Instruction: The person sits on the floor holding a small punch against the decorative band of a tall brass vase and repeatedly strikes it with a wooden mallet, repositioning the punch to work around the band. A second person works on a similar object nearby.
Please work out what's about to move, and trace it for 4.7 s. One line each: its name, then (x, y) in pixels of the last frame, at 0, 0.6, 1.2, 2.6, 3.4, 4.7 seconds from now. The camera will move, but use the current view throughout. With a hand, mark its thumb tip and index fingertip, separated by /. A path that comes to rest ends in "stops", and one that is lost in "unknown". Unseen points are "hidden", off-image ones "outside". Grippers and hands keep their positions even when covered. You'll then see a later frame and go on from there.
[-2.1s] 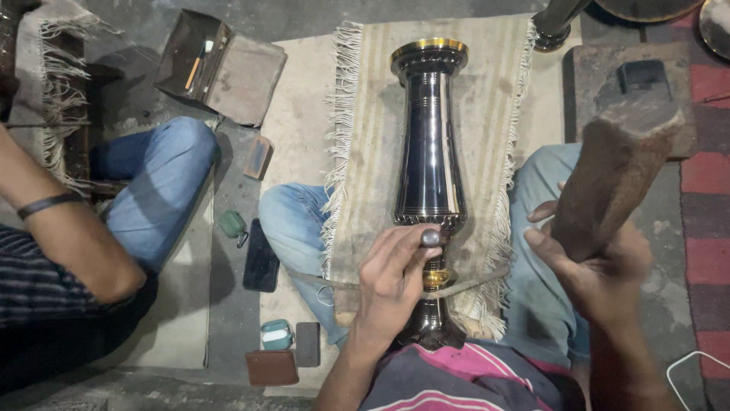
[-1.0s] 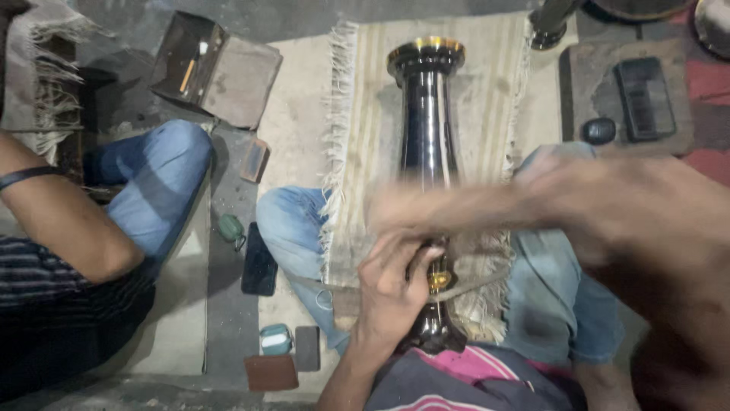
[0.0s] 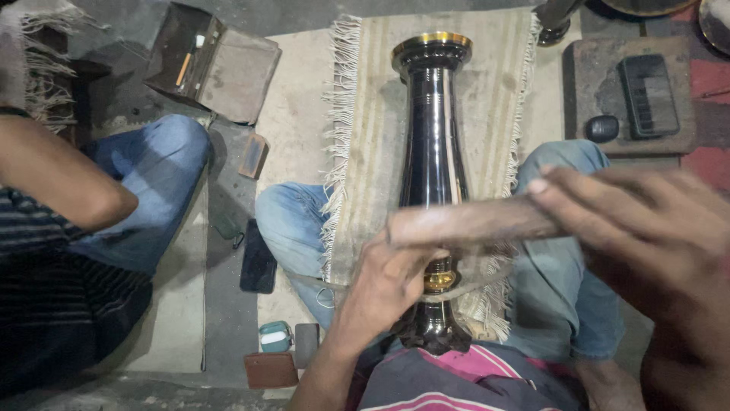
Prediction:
wooden mallet stick: (502, 219) (445, 212) (431, 220) (431, 199) (586, 358) (597, 187)
small metal punch: hidden hidden hidden hidden (361, 236) (468, 235)
left hand: (427, 250)/(447, 239) (424, 249)/(418, 248) (421, 247)/(412, 236) (421, 247)/(415, 243) (390, 245)/(370, 232) (442, 261)/(455, 224)
right hand: (577, 212)/(556, 182) (531, 190)/(473, 160) (499, 219)/(441, 167) (504, 199)/(469, 155) (541, 297)/(576, 255) (584, 236)/(619, 184)

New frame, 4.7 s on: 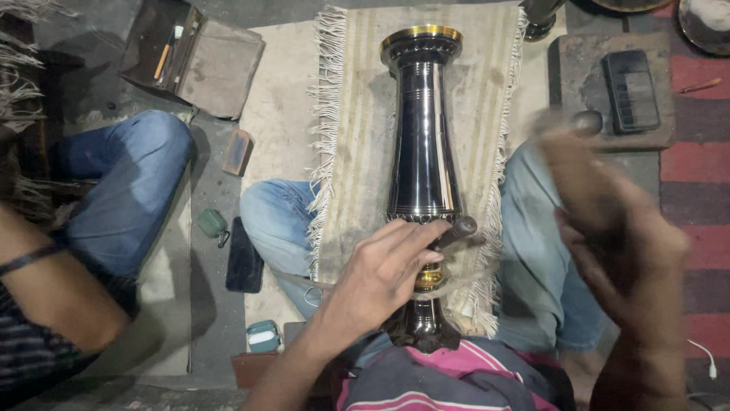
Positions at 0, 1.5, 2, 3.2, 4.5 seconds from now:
wooden mallet stick: (582, 183) (616, 225) (486, 193) (529, 238) (428, 182)
small metal punch: (456, 232) (462, 250) (399, 245) hidden (390, 229)
left hand: (430, 258)/(444, 221) (412, 261)/(450, 233) (414, 251)/(405, 238) (413, 266)/(429, 243) (404, 245)/(402, 232)
right hand: (569, 231)/(603, 180) (572, 227)/(596, 226) (548, 211)/(485, 139) (587, 235)/(578, 219) (489, 176)/(418, 144)

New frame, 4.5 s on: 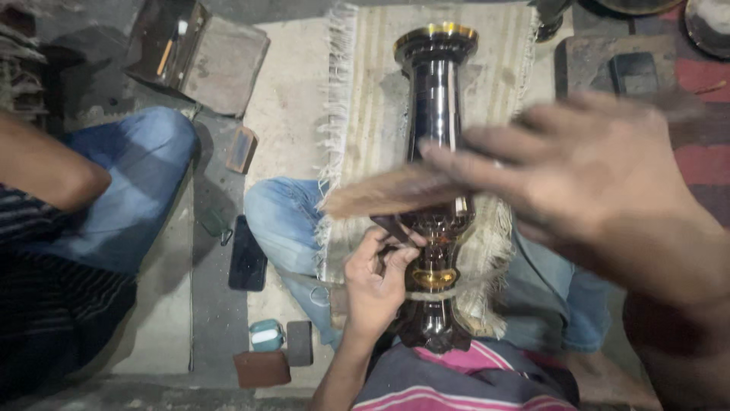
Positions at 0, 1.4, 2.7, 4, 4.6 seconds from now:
wooden mallet stick: (439, 182) (538, 296) (530, 201) (530, 188) (542, 201)
small metal punch: (396, 228) (375, 269) (423, 229) (457, 228) (466, 232)
tall dark brass vase with gold rim: (436, 169) (433, 184) (433, 174) stops
left hand: (410, 244)/(408, 232) (390, 289)/(386, 266) (426, 244)/(420, 218) (418, 254)/(447, 220) (414, 258)/(452, 222)
right hand: (500, 176)/(430, 143) (460, 280)/(504, 255) (528, 235)/(559, 182) (582, 219)/(576, 156) (561, 205)/(579, 171)

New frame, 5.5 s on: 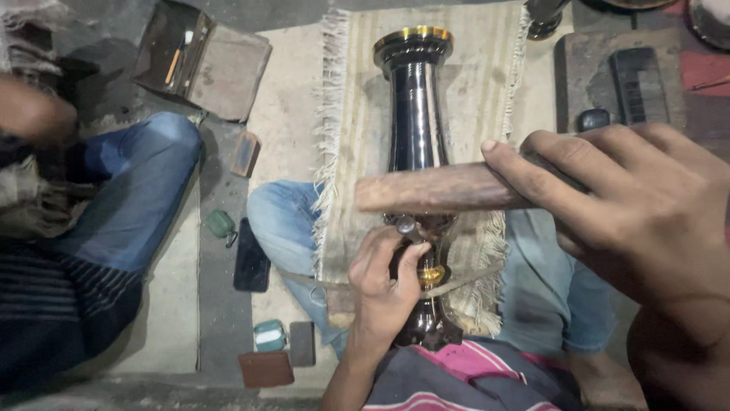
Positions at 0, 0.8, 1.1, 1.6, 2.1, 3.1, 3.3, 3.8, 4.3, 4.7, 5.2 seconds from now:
wooden mallet stick: (473, 187) (440, 224) (454, 218) (496, 198) (440, 198) (403, 215) (415, 206) (465, 196) (436, 225) (413, 203) (432, 209)
small metal punch: (408, 228) hidden hidden (454, 243) hidden hidden hidden (427, 241) hidden hidden hidden
left hand: (418, 245)/(407, 233) (409, 248)/(410, 232) (418, 245)/(418, 230) (419, 251)/(436, 232) (413, 243)/(408, 239) (412, 242)/(408, 234) (421, 241)/(417, 235) (419, 246)/(423, 236) (407, 252)/(411, 232) (409, 242)/(405, 232) (398, 240)/(392, 227)
right hand: (564, 201)/(504, 155) (516, 202)/(470, 174) (532, 205)/(478, 173) (527, 223)/(516, 145) (530, 199)/(456, 152) (469, 201)/(399, 171) (496, 200)/(433, 167) (570, 203)/(511, 162) (500, 199)/(442, 159) (473, 171)/(423, 148) (523, 194)/(466, 168)

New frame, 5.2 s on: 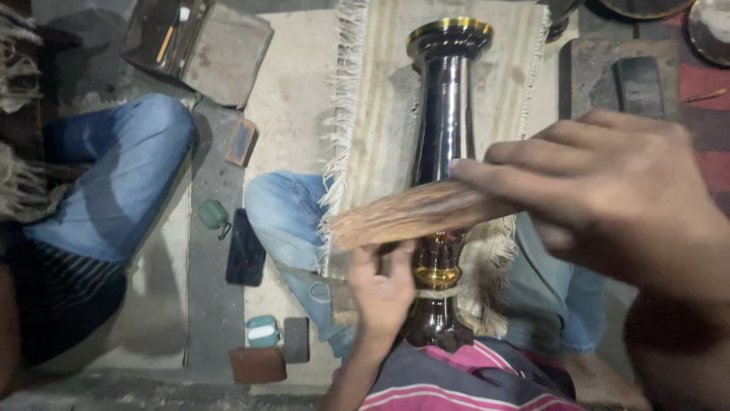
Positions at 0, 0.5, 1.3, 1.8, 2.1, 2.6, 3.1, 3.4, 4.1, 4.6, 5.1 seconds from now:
wooden mallet stick: (445, 208) (554, 182) (554, 223) (586, 212) (554, 229) (508, 169) (505, 198) (523, 219) (534, 235) (528, 232) (471, 195)
small metal punch: hidden (465, 236) (477, 239) (478, 243) (476, 247) (435, 226) (449, 236) (447, 238) (443, 243) (427, 240) (413, 236)
left hand: (402, 237)/(396, 224) (433, 260)/(457, 225) (427, 263)/(464, 225) (427, 261)/(466, 227) (427, 257)/(464, 230) (430, 249)/(425, 227) (434, 252)/(436, 234) (437, 254)/(441, 232) (429, 257)/(438, 230) (413, 263)/(440, 239) (422, 248)/(420, 236)
right hand: (537, 197)/(484, 168) (511, 225)/(535, 196) (580, 255)/(583, 207) (603, 247)/(625, 215) (584, 247)/(600, 211) (582, 214)/(549, 138) (592, 199)/(553, 156) (607, 230)/(584, 187) (589, 237)/(579, 197) (587, 211)/(583, 191) (550, 206)/(489, 151)

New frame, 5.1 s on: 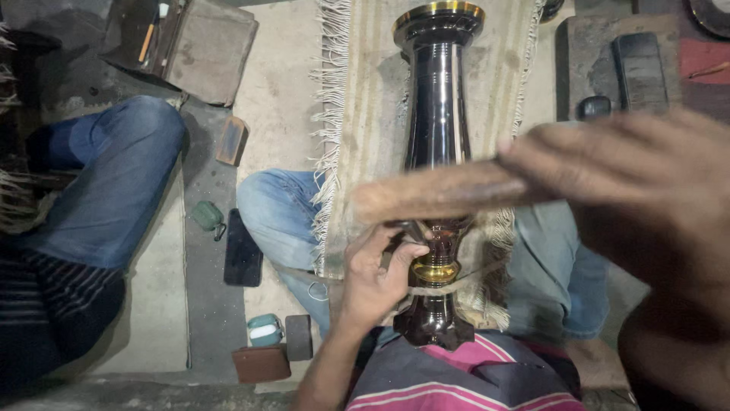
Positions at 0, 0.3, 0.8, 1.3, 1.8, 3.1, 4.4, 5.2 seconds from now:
wooden mallet stick: (468, 188) (440, 177) (597, 196) (593, 283) (630, 190) (575, 196) (428, 200) (440, 241)
small metal punch: (411, 231) (397, 226) (367, 261) (376, 281) (446, 228) (464, 238) (392, 243) hidden
tall dark brass vase with gold rim: (438, 160) (438, 160) (438, 160) (443, 174) (434, 165) stops
left hand: (420, 242)/(418, 230) (414, 243)/(409, 231) (397, 272)/(375, 254) (400, 306)/(392, 274) (434, 251)/(434, 219) (442, 255)/(451, 222) (413, 247)/(400, 238) (414, 258)/(415, 239)
right hand: (549, 196)/(484, 142) (521, 176)/(454, 141) (492, 221)/(516, 194) (469, 281)/(526, 251) (540, 242)/(583, 208) (627, 246)/(627, 190) (539, 202)/(463, 164) (542, 245)/(482, 196)

